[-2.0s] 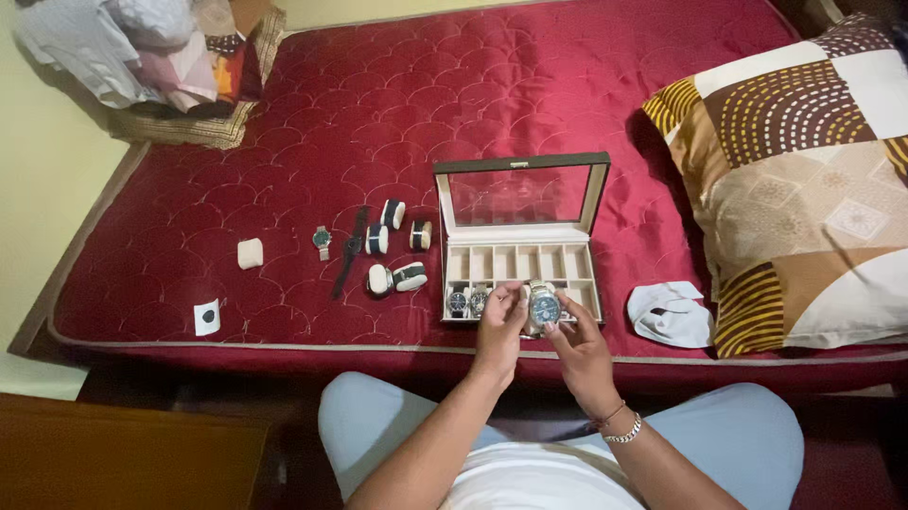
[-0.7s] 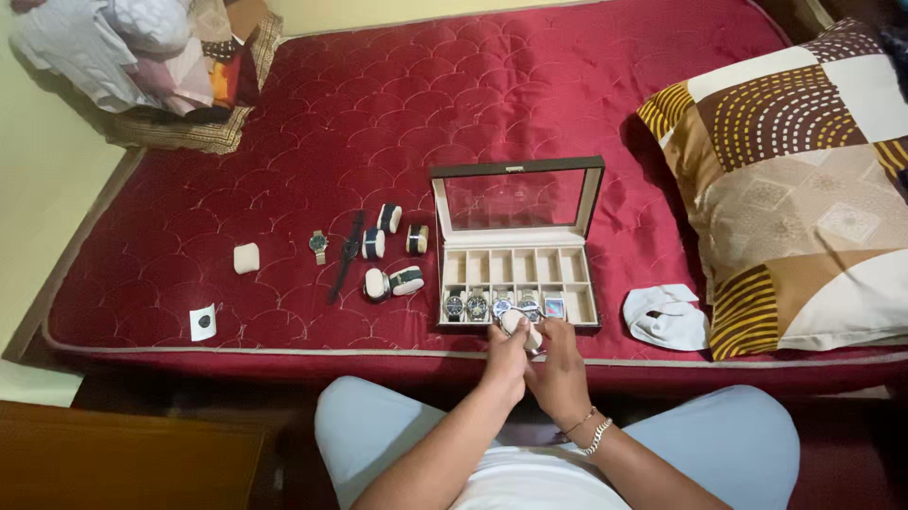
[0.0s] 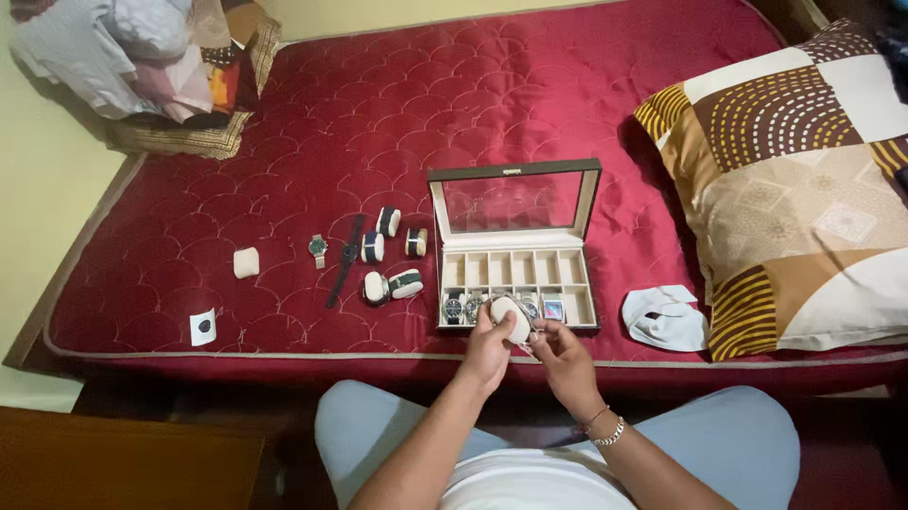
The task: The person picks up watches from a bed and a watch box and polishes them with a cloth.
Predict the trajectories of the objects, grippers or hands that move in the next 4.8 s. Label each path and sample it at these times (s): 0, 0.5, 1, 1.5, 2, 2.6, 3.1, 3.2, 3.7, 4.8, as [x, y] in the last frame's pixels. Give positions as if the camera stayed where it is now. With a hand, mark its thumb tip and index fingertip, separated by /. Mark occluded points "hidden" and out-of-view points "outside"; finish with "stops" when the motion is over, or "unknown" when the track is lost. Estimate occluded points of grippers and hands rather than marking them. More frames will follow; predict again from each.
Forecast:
silver blue-dial watch on cream cushion: [512, 320] [507, 328] [515, 328] [505, 330] [513, 336] [510, 340] [515, 347] [514, 347] [510, 345] [508, 342]
left hand: [509, 311]/[505, 300] [493, 317]/[510, 310] [504, 328]/[510, 307] [497, 330]/[502, 299] [500, 338]/[505, 307] [505, 339]/[511, 305] [514, 343]/[521, 317] [523, 351]/[523, 318] [512, 344]/[520, 316] [469, 318]/[517, 316]
right hand: [536, 338]/[533, 325] [534, 343]/[528, 330] [525, 358]/[533, 321] [518, 368]/[522, 337] [520, 365]/[532, 315] [518, 346]/[520, 295] [517, 326]/[519, 291] [515, 323]/[515, 294] [526, 336]/[520, 321] [522, 345]/[528, 327]

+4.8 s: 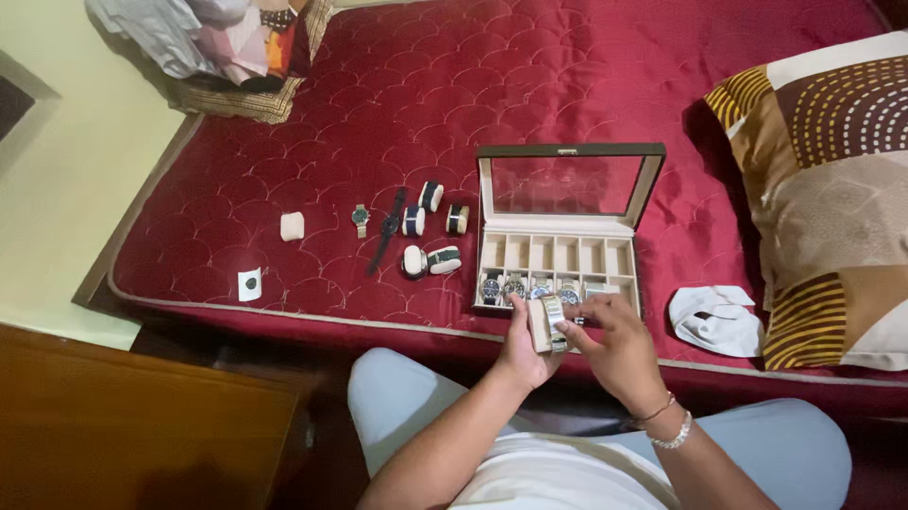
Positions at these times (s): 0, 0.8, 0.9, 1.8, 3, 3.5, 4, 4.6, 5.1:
left hand: [508, 297]/[558, 299] [509, 295]/[541, 294] [511, 293]/[545, 295] [521, 292]/[548, 298] [528, 293]/[561, 303] [524, 290]/[562, 302] [526, 292]/[559, 300] [528, 293]/[567, 306] [533, 297]/[572, 311]
right hand: [564, 329]/[572, 311] [548, 338]/[561, 321] [554, 331]/[564, 321] [550, 329]/[561, 320] [587, 334]/[564, 317] [561, 345]/[597, 307] [569, 334]/[600, 291] [561, 348]/[592, 290] [562, 336]/[587, 289]

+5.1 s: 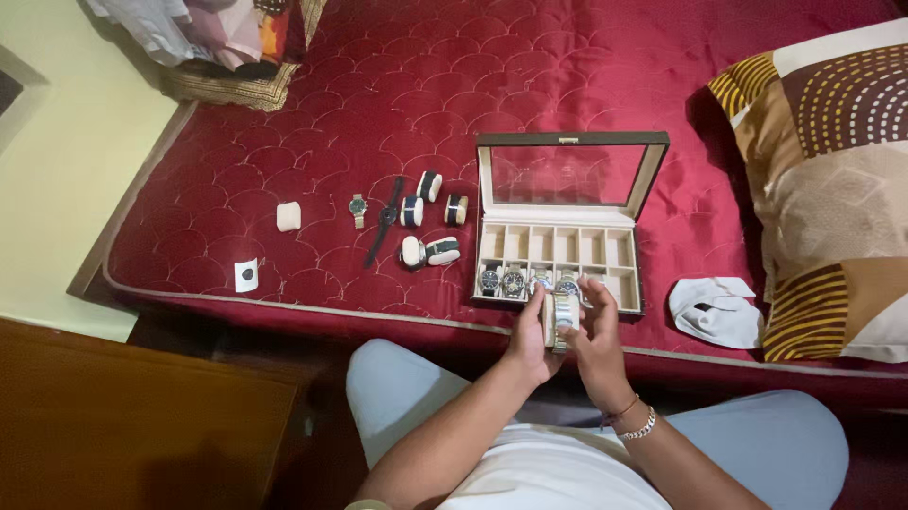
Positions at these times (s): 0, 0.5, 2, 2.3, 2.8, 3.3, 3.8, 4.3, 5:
silver blue-dial watch on cream cushion: [562, 320] [562, 320] [557, 320] [554, 314] [539, 306] [548, 314] [551, 308] [559, 320] [574, 317]
left hand: [534, 286]/[573, 301] [536, 290]/[569, 301] [531, 286]/[568, 299] [527, 285]/[562, 294] [511, 280]/[553, 292] [524, 277]/[566, 285] [534, 283]/[544, 294] [537, 284]/[564, 300] [567, 344]/[570, 299]
right hand: [563, 327]/[589, 279] [563, 326]/[563, 292] [581, 329]/[597, 290] [547, 349]/[564, 316] [540, 347]/[547, 321] [527, 342]/[552, 296] [556, 324]/[568, 293] [576, 311]/[555, 310] [592, 306]/[576, 286]

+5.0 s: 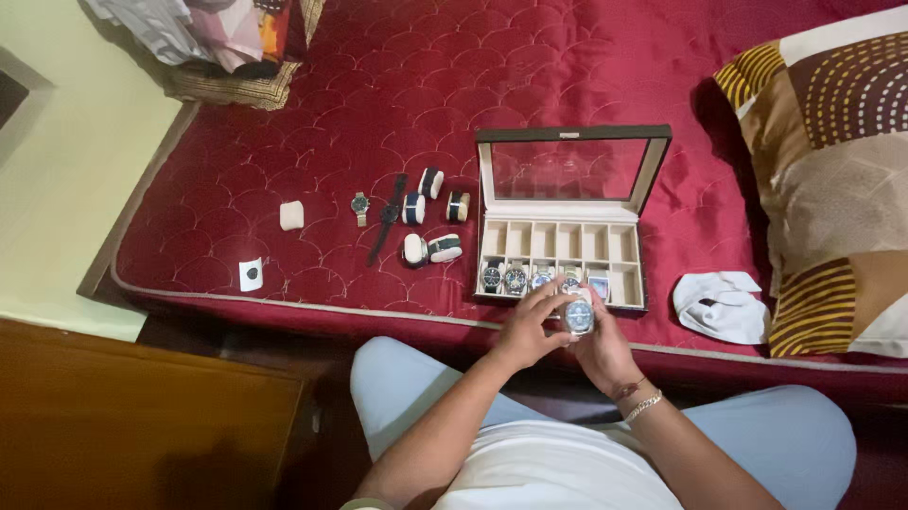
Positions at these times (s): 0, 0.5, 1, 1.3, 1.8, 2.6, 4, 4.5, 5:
silver blue-dial watch on cream cushion: [577, 315] [572, 309] [571, 313] [575, 315] [621, 295] [615, 299] stops
left hand: [570, 341]/[573, 296] [568, 336]/[563, 281] [556, 332]/[565, 287] [564, 333]/[572, 288] [615, 318]/[616, 266] [611, 319]/[615, 268] [607, 316]/[610, 271] [595, 315]/[611, 278] [595, 311]/[609, 279]
right hand: [595, 302]/[579, 283] [568, 318]/[577, 284] [550, 330]/[587, 286] [557, 329]/[589, 284] [630, 295]/[630, 273] [624, 296]/[626, 269] [622, 308]/[627, 266] [625, 311]/[624, 274] [620, 310]/[623, 279]

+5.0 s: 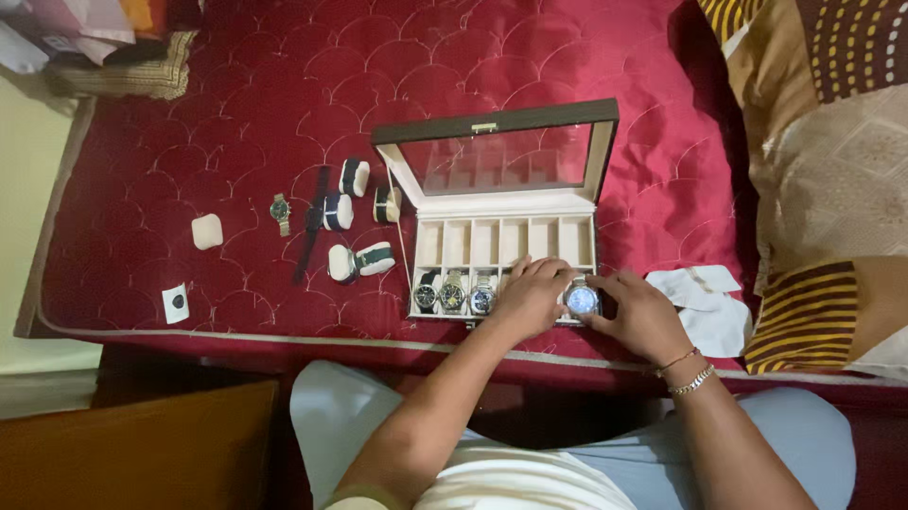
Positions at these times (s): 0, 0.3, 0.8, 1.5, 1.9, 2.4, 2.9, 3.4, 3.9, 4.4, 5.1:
black smartwatch with flat strap: [314, 218] [314, 218] [314, 218] [314, 218] [314, 218] [314, 218] [314, 218] [322, 229] [335, 247] [347, 252] [326, 250]
left hand: [560, 313]/[574, 275] [564, 320]/[573, 280] [558, 315]/[570, 276] [432, 316]/[410, 297] [414, 314]/[406, 301] [346, 280]/[369, 284] [326, 251]/[315, 245] [339, 254]/[329, 257] [351, 253]/[337, 254] [345, 255]/[346, 258] [338, 246]/[330, 247]
right hand: [585, 317]/[588, 279] [579, 317]/[589, 284] [583, 321]/[586, 292] [580, 315]/[589, 273] [553, 317]/[571, 288] [409, 325]/[425, 326] [346, 317]/[334, 300] [352, 324]/[340, 309] stops

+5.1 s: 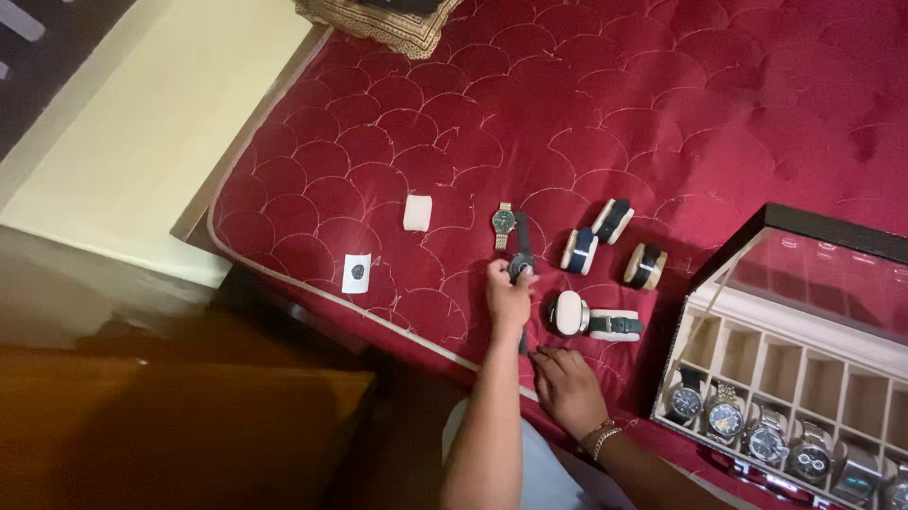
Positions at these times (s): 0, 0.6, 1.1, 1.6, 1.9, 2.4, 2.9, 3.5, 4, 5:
black smartwatch with flat strap: [521, 268] [538, 267] [698, 375] outside outside outside [613, 404] [509, 237] [504, 264] [504, 264]
left hand: [528, 266]/[512, 262] [556, 275]/[535, 245] [648, 359]/[671, 319] [822, 455]/[869, 454] [855, 464]/[885, 455] outside/[869, 482] [611, 374]/[591, 350] [520, 225]/[509, 211] [594, 308]/[577, 287] [582, 326]/[566, 298]
right hand: [539, 372]/[533, 353] [555, 356]/[554, 345] [667, 392]/[655, 382] outside outside outside [659, 482]/[644, 490] [665, 450]/[664, 480] [714, 470]/[702, 487] [539, 359]/[539, 355]

